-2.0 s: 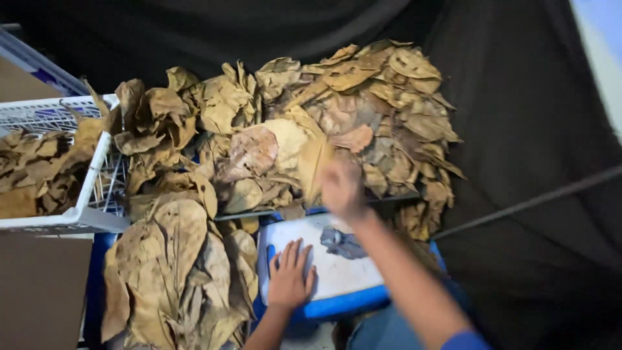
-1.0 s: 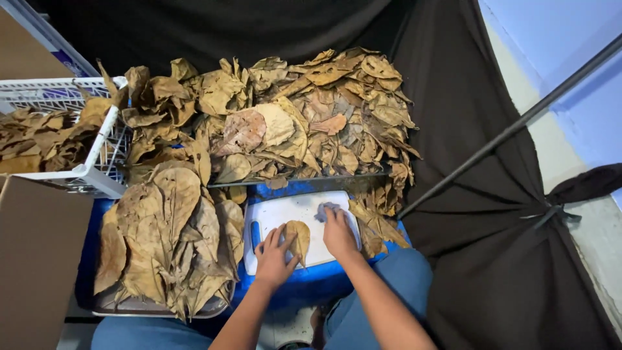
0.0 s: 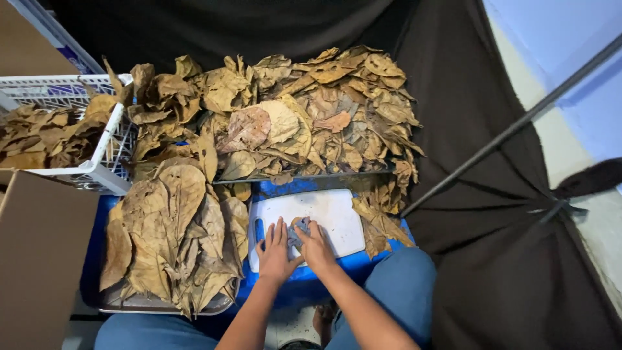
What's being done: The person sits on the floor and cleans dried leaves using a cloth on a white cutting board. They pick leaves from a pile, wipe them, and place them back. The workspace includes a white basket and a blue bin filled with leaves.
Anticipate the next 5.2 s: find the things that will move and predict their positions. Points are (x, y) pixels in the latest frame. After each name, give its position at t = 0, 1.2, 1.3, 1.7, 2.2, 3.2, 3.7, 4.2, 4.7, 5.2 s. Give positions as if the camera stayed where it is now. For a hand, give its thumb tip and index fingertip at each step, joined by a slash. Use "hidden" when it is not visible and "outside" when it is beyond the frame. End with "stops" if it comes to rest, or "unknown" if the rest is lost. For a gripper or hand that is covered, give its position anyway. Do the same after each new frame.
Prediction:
blue-gray cloth: (298, 234) (317, 213) (309, 233) (304, 245) (306, 228) (303, 244) (300, 248) (302, 226) (306, 205) (303, 247)
left hand: (305, 258)/(284, 225) (306, 263)/(297, 234) (306, 262)/(297, 240) (305, 263)/(295, 229) (308, 260)/(295, 226) (301, 257)/(297, 249) (301, 259)/(294, 229) (307, 256)/(290, 226) (305, 256)/(298, 231) (303, 256)/(297, 232)
right hand: (306, 243)/(297, 229) (320, 229)/(315, 212) (312, 250)/(301, 230) (306, 257)/(300, 240) (307, 244)/(300, 221) (305, 250)/(294, 243) (307, 252)/(294, 245) (306, 235)/(295, 223) (309, 214)/(302, 201) (308, 253)/(296, 237)

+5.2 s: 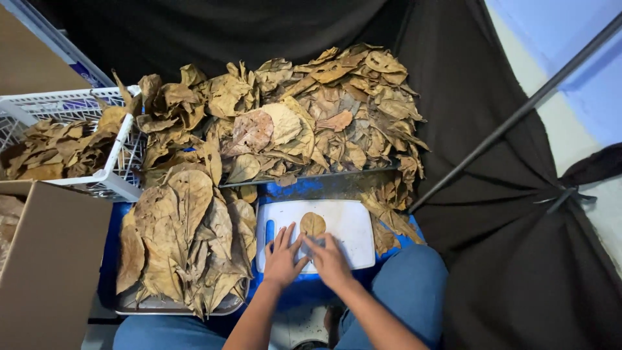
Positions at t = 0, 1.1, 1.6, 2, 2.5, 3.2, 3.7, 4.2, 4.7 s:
blue-gray cloth: (310, 247) (320, 221) (323, 206) (315, 240) (310, 244) (309, 222) (316, 206) (309, 252) (312, 238)
left hand: (310, 256)/(304, 232) (313, 255)/(300, 227) (312, 255)/(304, 231) (311, 256)/(301, 229) (311, 257)/(300, 227) (313, 256)/(294, 222) (313, 257)/(305, 231) (307, 258)/(304, 229) (311, 258)/(302, 227)
right hand: (316, 253)/(302, 237) (321, 231)/(314, 212) (327, 212)/(320, 199) (316, 249)/(306, 237) (315, 253)/(302, 241) (314, 231)/(302, 219) (316, 210)/(312, 200) (312, 259)/(308, 246) (316, 246)/(310, 230)

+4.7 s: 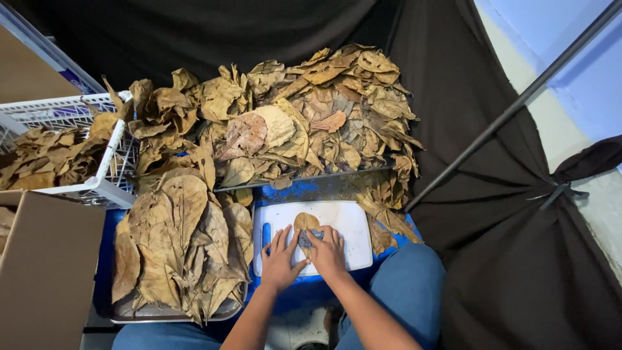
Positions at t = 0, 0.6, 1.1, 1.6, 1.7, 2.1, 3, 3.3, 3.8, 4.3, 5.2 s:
blue-gray cloth: (309, 239) (311, 220) (316, 208) (306, 252) (305, 251) (304, 231) (311, 202) (307, 251) (309, 239) (313, 218) (336, 209)
left hand: (308, 260)/(299, 229) (311, 258)/(299, 230) (310, 258)/(298, 230) (304, 259)/(298, 231) (306, 259)/(298, 231) (309, 258)/(293, 226) (310, 257)/(298, 228) (305, 259)/(298, 229) (308, 259)/(294, 226) (311, 256)/(293, 225) (295, 248)/(293, 231)
right hand: (314, 248)/(307, 232) (313, 229)/(304, 213) (316, 216)/(311, 203) (310, 256)/(300, 248) (311, 254)/(298, 246) (308, 244)/(298, 226) (313, 210)/(309, 198) (312, 259)/(301, 244) (312, 247)/(305, 232) (314, 227)/(308, 212) (300, 221)/(300, 228)

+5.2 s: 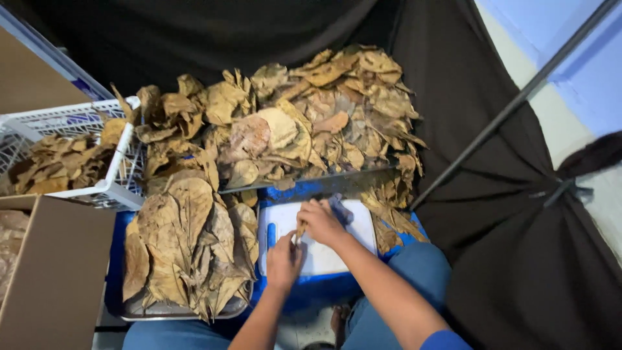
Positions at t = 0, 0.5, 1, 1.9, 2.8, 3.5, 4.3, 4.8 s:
small dried brown leaf: (299, 230) (311, 229) (303, 229) (301, 240) (313, 230) (312, 229) (311, 237) (312, 231)
blue-gray cloth: (339, 210) (342, 220) (308, 251) (301, 225) (310, 255) (309, 236) (311, 201) (311, 257)
left hand: (299, 249)/(297, 232) (309, 255)/(313, 250) (300, 260)/(300, 255) (311, 261)/(290, 231) (310, 265)/(306, 235) (314, 260)/(296, 225) (317, 262)/(302, 228) (307, 263)/(303, 228)
right hand: (304, 222)/(304, 229) (346, 232)/(339, 214) (311, 261)/(312, 256) (300, 232)/(297, 219) (314, 259)/(313, 250) (311, 245)/(307, 231) (311, 206)/(314, 200) (314, 265)/(312, 253)

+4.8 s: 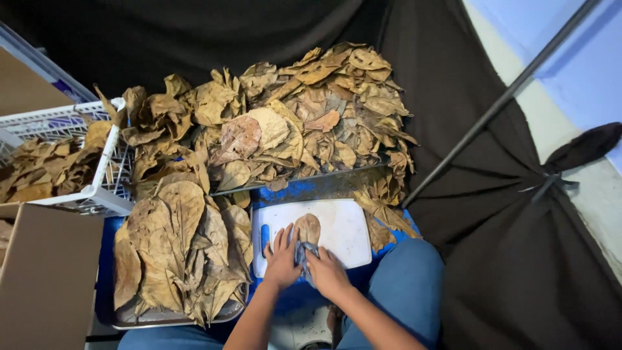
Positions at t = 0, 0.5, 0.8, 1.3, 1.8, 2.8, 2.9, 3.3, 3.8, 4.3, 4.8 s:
blue-gray cloth: (306, 257) (308, 246) (308, 232) (307, 213) (317, 217) (312, 234) (311, 231) (312, 213) (320, 210) (305, 253) (306, 252)
right hand: (309, 264)/(307, 252) (313, 257)/(310, 245) (312, 244)/(310, 233) (306, 222)/(312, 212) (318, 224)/(317, 222) (303, 253)/(301, 233) (302, 248)/(305, 227) (305, 231)/(306, 208) (318, 220)/(313, 205) (307, 268)/(300, 249) (308, 260)/(297, 247)

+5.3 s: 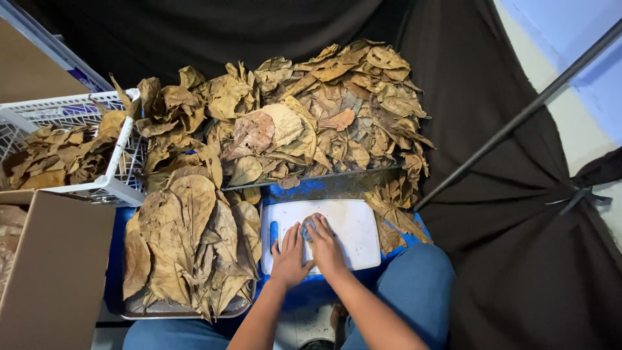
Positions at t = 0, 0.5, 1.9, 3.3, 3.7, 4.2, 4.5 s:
blue-gray cloth: (310, 229) (319, 205) (314, 226) (306, 240) (305, 220) (328, 201) (341, 208)
left hand: (317, 261)/(302, 227) (321, 259)/(310, 226) (317, 259)/(306, 224) (312, 255)/(296, 223) (317, 257)/(296, 224) (317, 261)/(316, 240) (317, 252)/(312, 234)
right hand: (311, 238)/(307, 224) (318, 217)/(316, 203) (312, 243)/(309, 224) (308, 254)/(302, 234) (307, 236)/(302, 216) (328, 213)/(328, 199) (333, 246)/(326, 227)

